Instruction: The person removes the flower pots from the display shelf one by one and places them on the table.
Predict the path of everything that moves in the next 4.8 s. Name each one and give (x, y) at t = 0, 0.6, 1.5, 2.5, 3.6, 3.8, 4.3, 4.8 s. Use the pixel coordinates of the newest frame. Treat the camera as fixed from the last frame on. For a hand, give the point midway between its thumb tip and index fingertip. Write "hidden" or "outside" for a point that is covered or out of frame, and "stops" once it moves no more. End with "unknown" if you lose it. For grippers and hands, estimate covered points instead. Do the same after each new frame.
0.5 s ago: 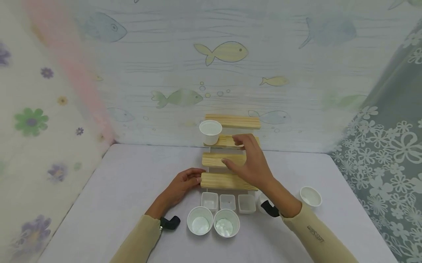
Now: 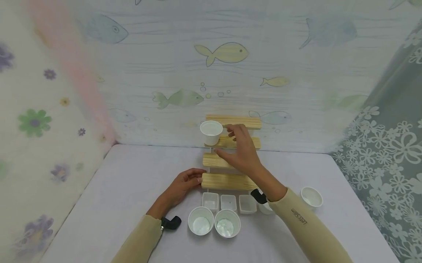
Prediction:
white round flower pot: (212, 131) (213, 138) (212, 138) (222, 142) (234, 161) (237, 167) (252, 186) (257, 197)
left hand: (202, 175) (205, 185) (205, 185) (205, 185) (204, 185) (205, 186) (206, 190) (207, 190)
right hand: (218, 139) (212, 135) (211, 136) (220, 141) (230, 162) (233, 169) (248, 189) (254, 200)

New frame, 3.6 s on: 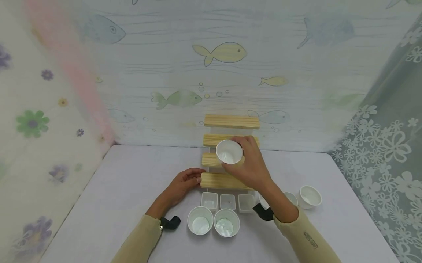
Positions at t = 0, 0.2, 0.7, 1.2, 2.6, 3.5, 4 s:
white round flower pot: (229, 153) (232, 159) (245, 177) (249, 187) (259, 212) (262, 227) (261, 229)
right hand: (224, 153) (226, 159) (239, 178) (244, 188) (253, 213) (256, 227) (255, 231)

